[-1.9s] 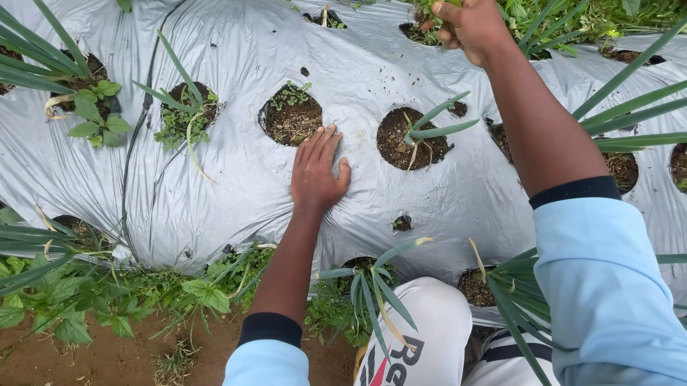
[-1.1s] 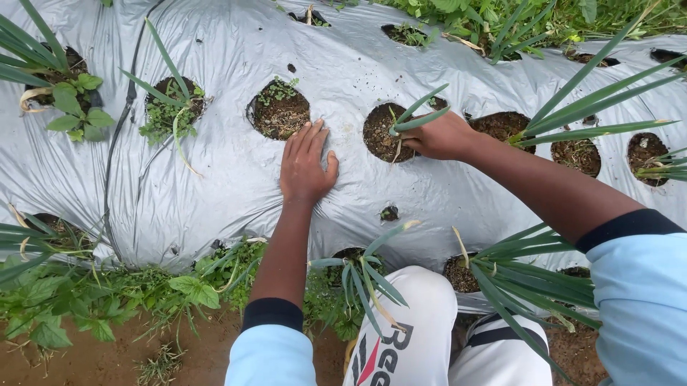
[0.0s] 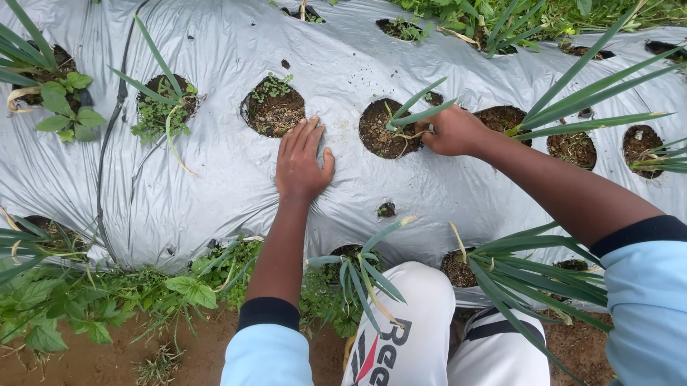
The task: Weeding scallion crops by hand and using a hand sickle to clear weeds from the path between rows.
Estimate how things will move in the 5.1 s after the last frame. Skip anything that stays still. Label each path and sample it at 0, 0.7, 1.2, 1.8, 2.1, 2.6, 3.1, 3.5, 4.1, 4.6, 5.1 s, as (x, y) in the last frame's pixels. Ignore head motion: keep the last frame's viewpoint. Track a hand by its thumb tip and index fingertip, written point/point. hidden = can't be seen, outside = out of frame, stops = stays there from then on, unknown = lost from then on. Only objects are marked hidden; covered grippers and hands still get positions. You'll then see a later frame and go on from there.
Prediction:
small-leaved weed sprigs: (272, 88) (272, 88) (272, 88) (272, 88) (272, 88) (272, 88) (272, 88) (272, 88) (253, 91) (259, 103) hidden
left hand: (327, 152)/(323, 128) (326, 150)/(321, 127) (328, 150)/(323, 127) (326, 149)/(321, 126) (325, 149)/(320, 127) (325, 149)/(319, 124) (333, 150)/(314, 119) (285, 90)/(258, 63) (244, 83)/(243, 76) (247, 99)/(257, 98) (258, 96)/(261, 88)
right hand: (426, 136)/(419, 135) (395, 135)/(403, 138) (413, 133)/(413, 133) (410, 110)/(411, 117) (402, 116)/(405, 118) (447, 40)/(450, 27) (439, 151)/(442, 116) (435, 157)/(439, 119) stops

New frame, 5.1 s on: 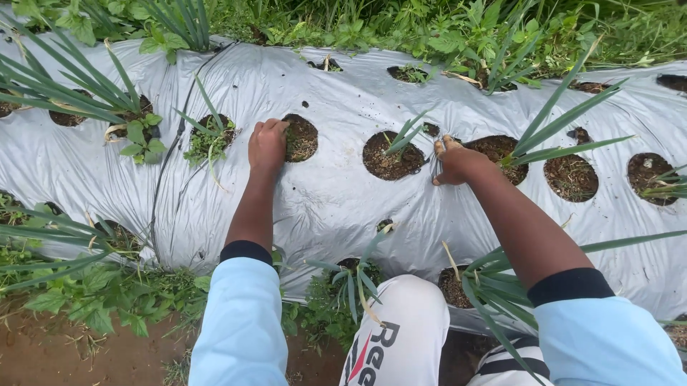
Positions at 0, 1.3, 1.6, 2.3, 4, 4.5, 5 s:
hand sickle with wooden handle: hidden outside outside outside hidden hidden (485, 362)
right hand: (432, 183)/(437, 150) outside outside outside outside outside outside

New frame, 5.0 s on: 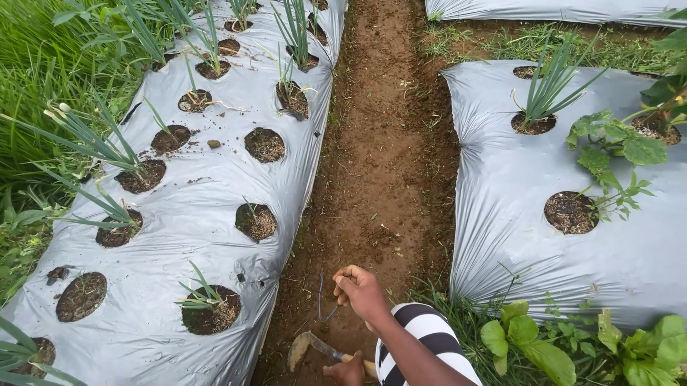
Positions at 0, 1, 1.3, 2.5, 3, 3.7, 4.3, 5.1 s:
hand sickle with wooden handle: (325, 348) (327, 279) (347, 251) (341, 235) (332, 245) (324, 252) (319, 254) (316, 257)
left hand: (360, 347)/(323, 369) (343, 316)/(300, 289) (314, 285)/(293, 262) (285, 178)/(278, 165) (264, 201)/(261, 184) (248, 216)/(250, 202) (243, 224)/(242, 204) (241, 225)/(229, 212)
right hand: (339, 279)/(335, 282) (325, 302)/(328, 311) (338, 273)/(332, 277) (342, 295)/(338, 281) (338, 302)/(334, 291) (337, 305)/(332, 296) (335, 305)/(331, 299) (332, 308)/(325, 302)

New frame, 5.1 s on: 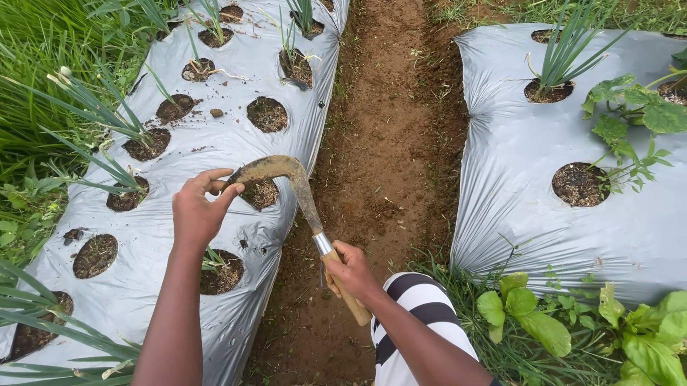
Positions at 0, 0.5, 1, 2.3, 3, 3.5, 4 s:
hand sickle with wooden handle: (315, 222) (314, 222) (311, 223) (310, 224) (366, 200) (361, 207) (353, 214)
left hand: (239, 186)/(228, 174) (237, 188)/(227, 176) (227, 194)/(225, 179) (222, 198)/(215, 184) (195, 234)/(191, 220) (217, 255)/(220, 245) (214, 267)/(204, 257)
right hand: (327, 268)/(321, 263) (327, 269)/(323, 263) (326, 270)/(325, 265) (325, 270)/(321, 265) (352, 245)/(348, 241) (348, 236)/(344, 239) (338, 236)/(334, 239)

